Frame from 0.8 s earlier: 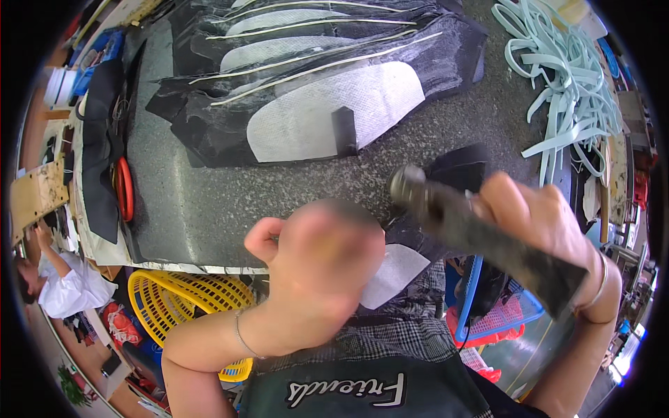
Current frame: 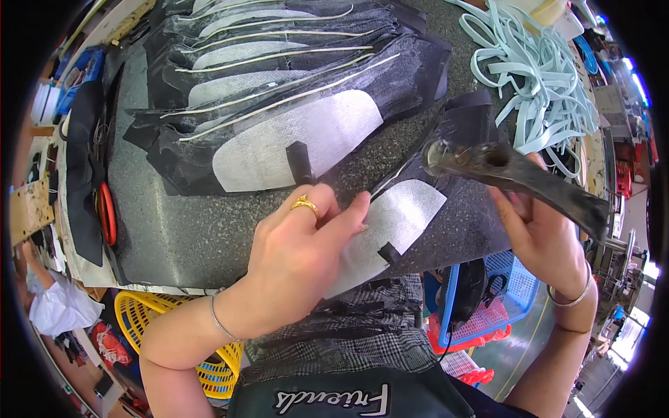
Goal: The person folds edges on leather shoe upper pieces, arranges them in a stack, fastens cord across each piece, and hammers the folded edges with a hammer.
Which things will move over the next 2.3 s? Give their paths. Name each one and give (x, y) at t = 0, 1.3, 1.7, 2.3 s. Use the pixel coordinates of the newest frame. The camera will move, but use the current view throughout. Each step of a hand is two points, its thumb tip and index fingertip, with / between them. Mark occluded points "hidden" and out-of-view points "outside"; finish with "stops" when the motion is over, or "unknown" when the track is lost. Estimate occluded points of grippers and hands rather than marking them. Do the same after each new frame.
metal hammer: (514, 175) (406, 247) (454, 218) (408, 253)
black leather shoe upper with white patch: (389, 217) (356, 255) (381, 234) (380, 210)
left hand: (344, 232)/(364, 202) (294, 279)/(300, 268) (318, 243)/(327, 225) (284, 277)/(293, 257)
right hand: (502, 203)/(500, 165) (397, 267)/(402, 259) (459, 244)/(449, 207) (400, 271)/(397, 256)

